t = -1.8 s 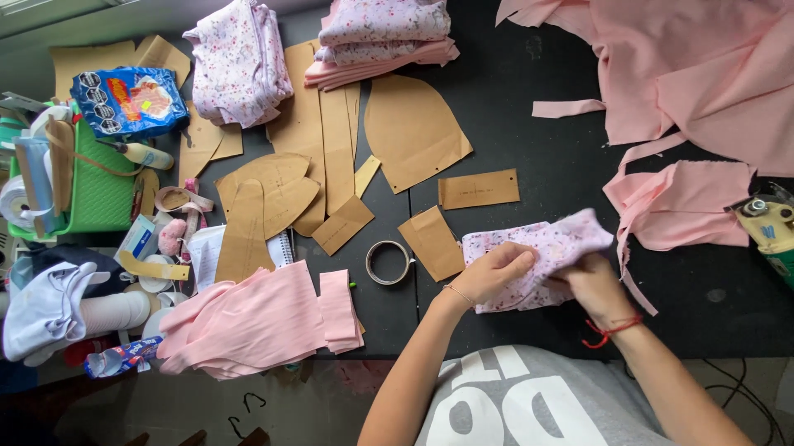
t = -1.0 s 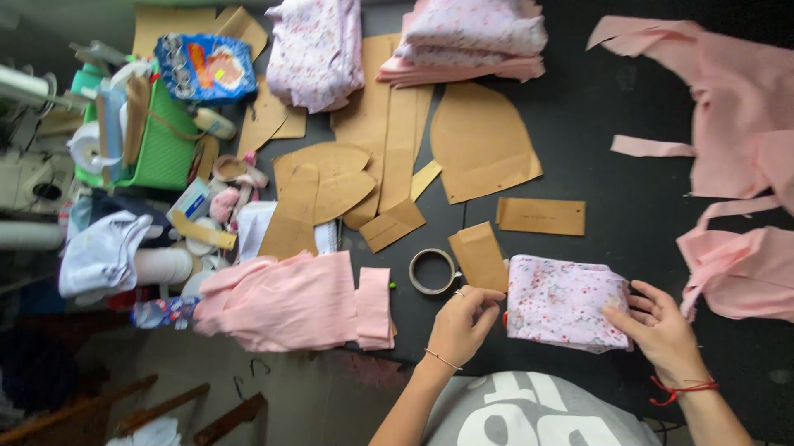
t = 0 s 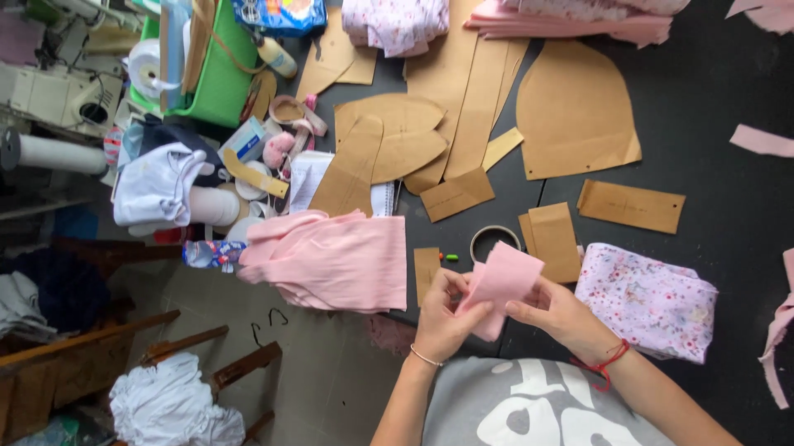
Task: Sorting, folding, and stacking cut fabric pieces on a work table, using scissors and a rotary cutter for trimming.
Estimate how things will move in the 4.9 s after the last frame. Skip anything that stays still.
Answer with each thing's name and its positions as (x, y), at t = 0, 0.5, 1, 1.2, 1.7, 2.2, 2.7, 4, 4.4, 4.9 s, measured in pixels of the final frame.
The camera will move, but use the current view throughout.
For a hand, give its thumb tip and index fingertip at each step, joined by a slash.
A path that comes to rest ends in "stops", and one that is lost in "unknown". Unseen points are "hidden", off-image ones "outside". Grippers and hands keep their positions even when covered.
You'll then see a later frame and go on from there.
bunch of small pink fabric rectangles: (500, 285) (611, 237) (622, 213) (626, 206) (647, 219) (655, 236) (668, 225) (674, 299) (485, 289) hidden
bunch of floral fabric strips: (392, 22) (392, 22) (392, 22) outside outside outside (456, 51) (486, 274) (485, 322) (482, 267)
left hand: (490, 304)/(463, 293) (568, 106)/(572, 98) outside outside (419, 10)/outside outside (431, 134)/(416, 108) (485, 299)/(476, 256) (501, 426)/(503, 406) (452, 273)/(425, 254)
right hand: (501, 307)/(498, 277) (596, 243)/(612, 221) (608, 213)/(630, 201) (615, 207)/(632, 198) (638, 219)/(656, 207) (640, 230)/(664, 230) (660, 225)/(679, 214) (666, 306)/(688, 284) (501, 325)/(475, 312) (681, 314)/(708, 305)

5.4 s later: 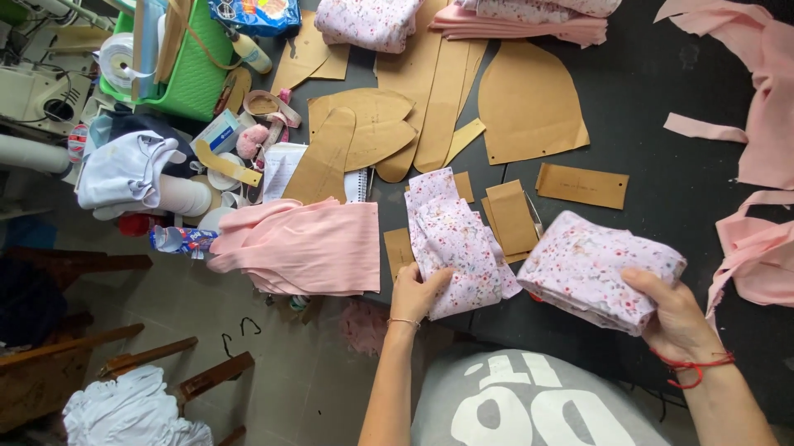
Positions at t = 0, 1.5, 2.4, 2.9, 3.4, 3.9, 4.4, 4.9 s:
folded floral fabric bundle: (599, 271) outside outside outside outside outside hidden hidden
stack of pink and floral fabric panels: (521, 19) (521, 19) (599, 15) (647, 14) (625, 66) (578, 52) outside outside
left hand: (451, 271)/(421, 287) outside outside (472, 16)/(463, 5) outside outside outside (378, 211)/(374, 191)
right hand: (624, 274)/(617, 255) (517, 25)/outside unknown

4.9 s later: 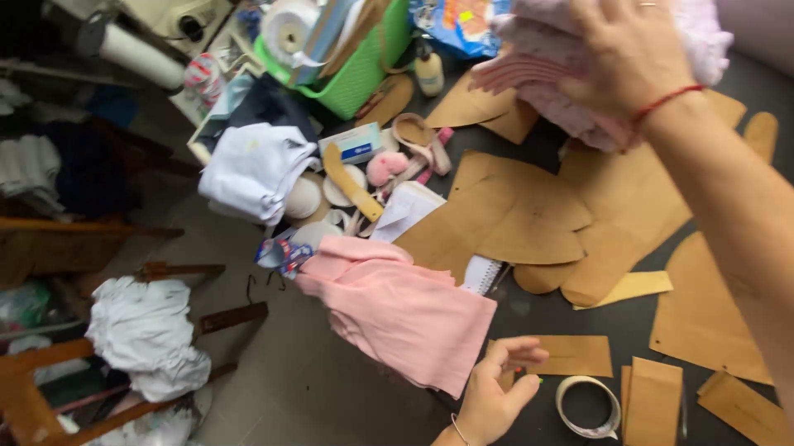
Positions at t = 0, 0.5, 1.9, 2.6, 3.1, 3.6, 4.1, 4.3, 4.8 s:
bunch of long pink fabric pieces: (399, 310) (399, 310) (380, 332) (386, 306) (383, 306) (374, 314) (375, 300) stops
left hand: (532, 370)/(534, 339) (427, 390)/(462, 347) (296, 338)/(289, 331) (430, 345)/(432, 327) (404, 323)/(402, 314) (368, 327)/(380, 311) (419, 331)/(411, 314) (417, 331)/(411, 313) (401, 327)/(399, 314)

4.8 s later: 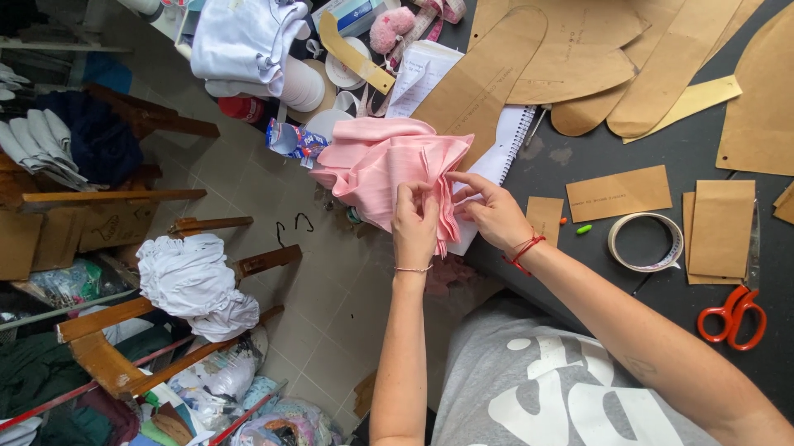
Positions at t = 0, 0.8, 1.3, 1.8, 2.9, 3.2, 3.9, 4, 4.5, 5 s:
bunch of long pink fabric pieces: (399, 177) (400, 175) (403, 180) (451, 189) (642, 216) (630, 214) (663, 219) (668, 202) (733, 120) outside
folded pink fabric piece: (372, 129) (372, 129) (372, 129) (372, 129) (385, 155) (397, 147) (623, 194) (626, 179) (702, 113) outside
left hand: (433, 198)/(428, 185) (454, 198)/(443, 184) (456, 204)/(434, 171) (481, 204)/(465, 177) (437, 185)/(416, 190) (396, 163)/(396, 156) (567, 223)/(521, 200) (568, 217)/(526, 190) (605, 214)/(596, 157) (509, 220)/(497, 193)
right hand: (470, 210)/(448, 175) (476, 210)/(450, 168) (476, 205)/(469, 156) (480, 178)/(456, 176) (688, 204)/(678, 186) (691, 201)/(667, 178) (739, 194)/(708, 170) (758, 192)/(719, 162) outside outside

